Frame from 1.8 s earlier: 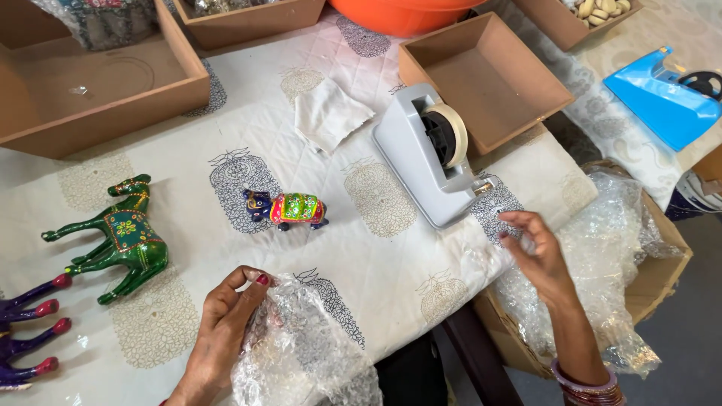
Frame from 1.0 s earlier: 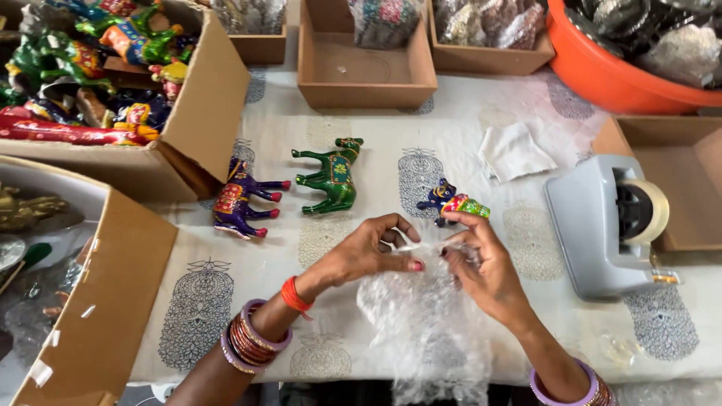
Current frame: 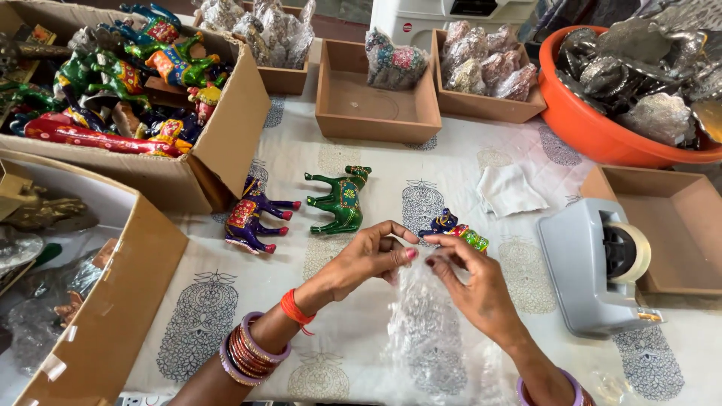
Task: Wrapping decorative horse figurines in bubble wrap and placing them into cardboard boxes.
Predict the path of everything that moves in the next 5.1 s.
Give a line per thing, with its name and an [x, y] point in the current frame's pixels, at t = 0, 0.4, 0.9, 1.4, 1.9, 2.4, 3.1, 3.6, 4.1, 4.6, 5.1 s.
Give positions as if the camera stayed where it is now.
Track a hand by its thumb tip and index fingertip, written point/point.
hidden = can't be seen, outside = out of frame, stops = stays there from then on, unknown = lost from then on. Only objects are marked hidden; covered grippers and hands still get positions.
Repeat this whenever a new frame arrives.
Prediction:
clear bubble wrap sheet: [438, 333] [439, 327] [423, 320] [406, 333] [397, 344] [392, 352] [414, 356] [413, 356] [416, 365] [410, 374] [412, 375]
left hand: [412, 253]/[415, 244] [416, 294]/[426, 269] [401, 253]/[401, 248] [414, 261]/[413, 262] [426, 275]/[422, 270] [431, 278]/[425, 275] [435, 303]/[429, 293] [435, 308]/[438, 295] [430, 323]/[454, 316] [436, 342]/[453, 332] [458, 339]/[438, 320]
right hand: [430, 266]/[430, 239] [463, 245]/[465, 236] [491, 268]/[495, 259] [492, 314]/[490, 253] [458, 299]/[462, 281] [426, 333]/[425, 288] [451, 307]/[456, 286] [462, 299]/[459, 285] [470, 313]/[469, 293] [477, 316]/[483, 294] [481, 326]/[490, 301]

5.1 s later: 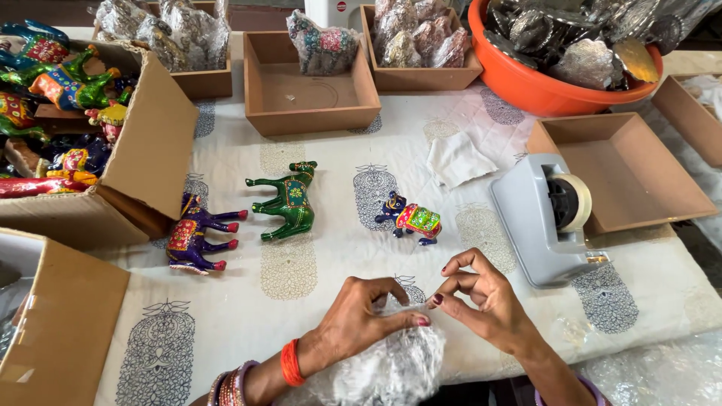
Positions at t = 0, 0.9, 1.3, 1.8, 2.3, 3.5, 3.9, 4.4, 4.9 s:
clear bubble wrap sheet: [381, 367] [387, 355] [381, 339] [386, 333] [386, 332] [391, 326] [405, 311] [405, 308] [398, 309]
left hand: [421, 322]/[402, 305] [387, 327]/[382, 320] [387, 294]/[391, 293] [396, 286]/[397, 291] [391, 280]/[394, 284] [394, 273]/[399, 268] [383, 266]/[382, 258] [362, 253]/[363, 253] [357, 251]/[361, 252]
right hand: [443, 303]/[449, 276] [526, 261]/[541, 246] [551, 291]/[572, 267] [576, 340]/[575, 331] [595, 335]/[610, 317] [403, 286]/[409, 242] [426, 248]/[426, 244] [450, 233]/[444, 226] [463, 218]/[456, 211]

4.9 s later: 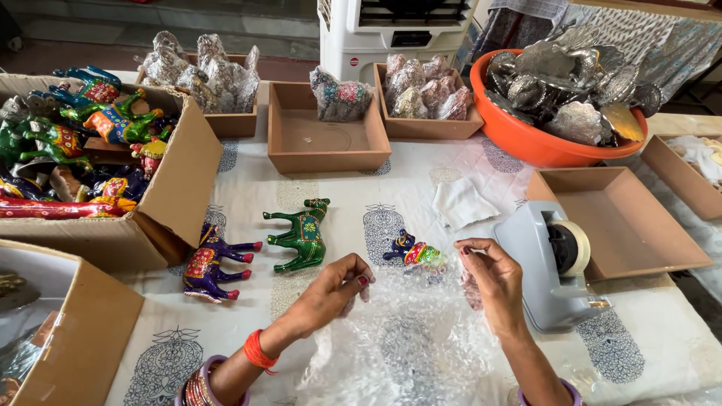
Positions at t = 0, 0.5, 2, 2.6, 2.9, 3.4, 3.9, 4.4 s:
clear bubble wrap sheet: [404, 341] [393, 371] [405, 373] [403, 385] [377, 383] [405, 335] [398, 338] [410, 332]
left hand: [365, 283]/[368, 284] [403, 315]/[397, 293] [386, 320]/[382, 319] [393, 318]/[391, 318] [397, 306]/[393, 304] [379, 293]/[375, 287] [355, 258]/[365, 279] [354, 294]/[357, 278]
right hand: [465, 254]/[458, 247] [415, 295]/[413, 286] [591, 377]/[598, 372] [586, 354]/[584, 334] [393, 333]/[400, 273] [450, 247]/[447, 244] [458, 246]/[454, 245] [469, 240]/[472, 236]

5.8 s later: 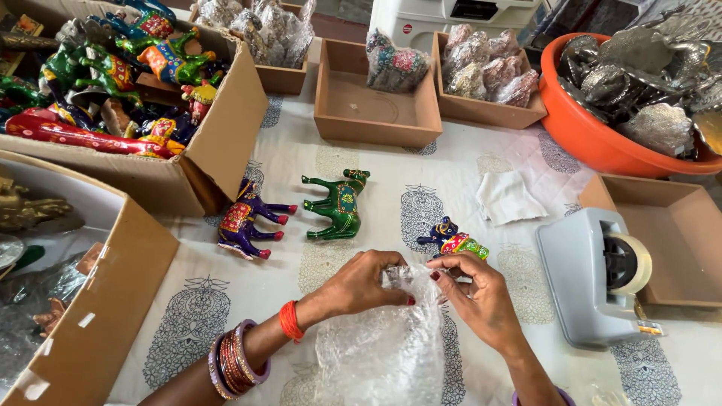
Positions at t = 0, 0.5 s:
left hand: [410, 303]/[405, 279] [411, 311]/[419, 299]
right hand: [437, 278]/[431, 265] [455, 265]/[449, 258]

